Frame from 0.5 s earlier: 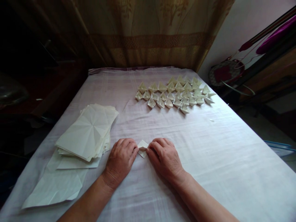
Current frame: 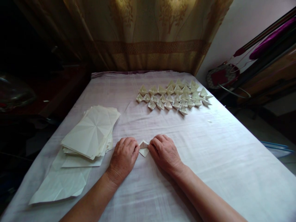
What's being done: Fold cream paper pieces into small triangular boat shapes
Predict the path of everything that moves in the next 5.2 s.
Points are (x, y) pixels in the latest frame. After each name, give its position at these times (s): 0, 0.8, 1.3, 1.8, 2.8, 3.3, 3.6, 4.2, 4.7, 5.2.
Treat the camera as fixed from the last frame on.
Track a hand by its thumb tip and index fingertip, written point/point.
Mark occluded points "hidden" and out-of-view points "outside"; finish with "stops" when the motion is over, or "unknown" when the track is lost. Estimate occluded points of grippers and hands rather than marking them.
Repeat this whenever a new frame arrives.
small folded cream paper piece: (144, 149) (144, 149) (144, 148) (142, 147) (145, 148) (146, 147) (143, 148) (145, 148) (144, 145) (147, 142)
left hand: (138, 146)/(138, 148) (138, 144)/(137, 147) (137, 144)/(136, 146) (135, 144)/(137, 144) (141, 144)/(144, 141) (141, 144)/(143, 141) (138, 143)/(144, 141) (142, 144)/(142, 141) (139, 144)/(140, 143) (151, 149)/(147, 147)
right hand: (148, 144)/(151, 147) (149, 143)/(150, 146) (149, 143)/(147, 145) (147, 143)/(147, 144) (154, 144)/(150, 145) (152, 144)/(150, 144) (149, 143)/(150, 145) (151, 143)/(149, 143) (154, 142)/(150, 138) (153, 145)/(153, 133)

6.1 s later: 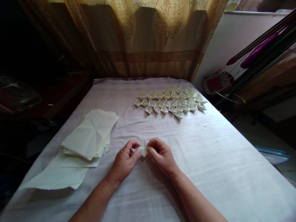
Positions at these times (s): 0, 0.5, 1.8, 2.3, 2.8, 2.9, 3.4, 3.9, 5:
left hand: (140, 150)/(139, 147) (140, 151)/(138, 146) (137, 148)/(140, 147) (134, 151)/(139, 153) (136, 156)/(139, 156) (136, 156)/(139, 156) (138, 153)/(138, 153) (136, 150)/(134, 154) (137, 151)/(134, 153)
right hand: (149, 147)/(149, 149) (147, 150)/(144, 146) (148, 146)/(143, 145) (150, 150)/(146, 144) (144, 155)/(140, 154) (143, 154)/(141, 155) (141, 152)/(143, 154) (144, 148)/(147, 153) (144, 148)/(143, 149)

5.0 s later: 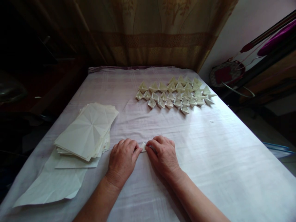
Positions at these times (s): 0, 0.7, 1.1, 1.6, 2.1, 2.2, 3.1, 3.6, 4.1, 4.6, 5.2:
left hand: (139, 149)/(137, 151) (137, 149)/(136, 151) (138, 148)/(136, 151) (137, 148)/(136, 150) (137, 149)/(136, 150) (137, 148)/(136, 150) (138, 148)/(136, 150) (138, 148)/(136, 150) (137, 148)/(137, 148) (138, 157)/(144, 149) (137, 160)/(141, 152)
right hand: (147, 146)/(146, 147) (148, 145)/(147, 146) (145, 147)/(147, 147) (151, 147)/(150, 148) (155, 145)/(151, 146) (154, 146)/(149, 142) (146, 153)/(141, 144) (147, 160)/(140, 149) (154, 158)/(149, 148) stops

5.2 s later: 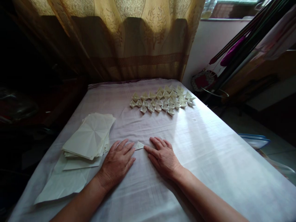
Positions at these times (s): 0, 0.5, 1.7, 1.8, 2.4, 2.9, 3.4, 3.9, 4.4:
small folded cream paper piece: (139, 146) (140, 145) (141, 146) (141, 145) (143, 149) (142, 146) (145, 150) (146, 148) (139, 146)
left hand: (133, 156)/(137, 150) (138, 150)/(140, 144) (137, 148)/(138, 147) (136, 147)/(136, 145) (139, 150)/(140, 149) (139, 148)/(140, 148) (143, 153)/(145, 149) (143, 152)/(146, 143) (137, 150)/(138, 143)
right hand: (149, 154)/(144, 147) (149, 154)/(144, 147) (149, 151)/(145, 147) (149, 151)/(145, 145) (149, 150)/(145, 148) (147, 151)/(146, 154) (147, 151)/(147, 157) (149, 152)/(147, 154) (141, 146)/(138, 145)

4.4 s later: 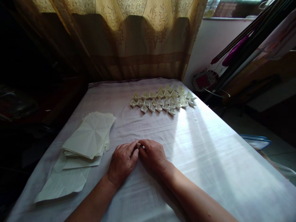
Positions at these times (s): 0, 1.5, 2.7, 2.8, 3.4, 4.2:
small folded cream paper piece: (139, 146) (139, 151) stops
left hand: (137, 150)/(139, 142) (133, 156)/(139, 152) (132, 159)/(139, 154) (131, 158)/(139, 153) (129, 163)/(139, 155) (131, 163)/(140, 159)
right hand: (141, 146)/(138, 145) (144, 153)/(141, 153) (143, 157)/(142, 157) (143, 155)/(141, 154) (144, 158)/(142, 158) (144, 161)/(140, 158)

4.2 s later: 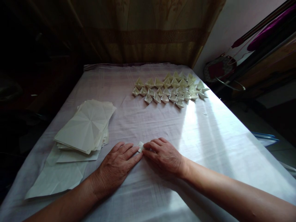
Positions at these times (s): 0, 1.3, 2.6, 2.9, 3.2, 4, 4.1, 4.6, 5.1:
left hand: (132, 160)/(142, 155) (127, 159)/(138, 153) (130, 161)/(137, 150) (134, 159)/(139, 150) (135, 162)/(144, 152) (138, 162)/(145, 154) (138, 163)/(145, 154) (135, 162)/(144, 152) (134, 162)/(143, 154)
right hand: (146, 158)/(143, 154) (145, 159)/(140, 153) (145, 159)/(140, 152) (145, 158)/(139, 152) (147, 158)/(140, 152) (150, 152)/(144, 147) (149, 153)/(144, 148) (147, 156)/(142, 151) (146, 158)/(142, 155)

